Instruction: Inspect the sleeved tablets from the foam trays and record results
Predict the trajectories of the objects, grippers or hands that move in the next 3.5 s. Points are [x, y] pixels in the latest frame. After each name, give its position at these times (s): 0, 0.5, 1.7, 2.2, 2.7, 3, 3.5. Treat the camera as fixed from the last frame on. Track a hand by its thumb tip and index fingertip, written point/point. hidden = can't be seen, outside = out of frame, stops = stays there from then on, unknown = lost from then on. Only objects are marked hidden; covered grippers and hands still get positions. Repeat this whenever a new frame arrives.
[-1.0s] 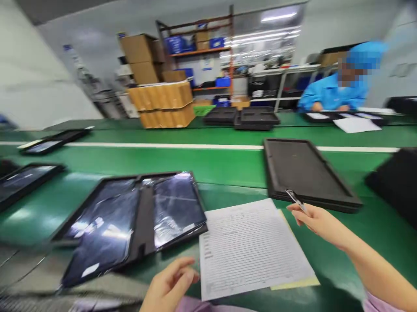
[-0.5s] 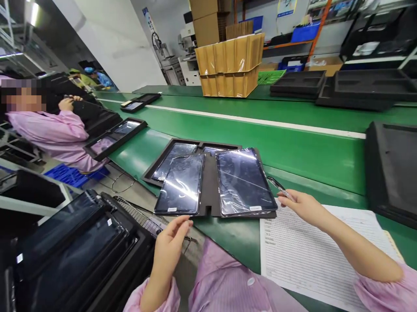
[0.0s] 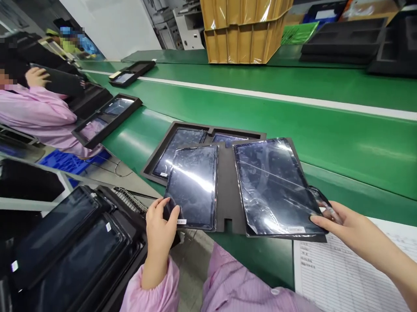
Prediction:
tablet in clear sleeve: [274, 187] [294, 186] [325, 195] [338, 173] [390, 209] outside outside
black and clear pen: [324, 204] [362, 230] [374, 199] outside outside outside hidden
left hand: [176, 205]/[171, 200] [247, 207]/[232, 186] [382, 262]/[285, 149] [297, 173]/[256, 134] unknown
right hand: [309, 217]/[310, 211] [315, 227]/[318, 224] [346, 207]/[340, 218] [406, 209]/[367, 203] outside/[404, 189] outside outside

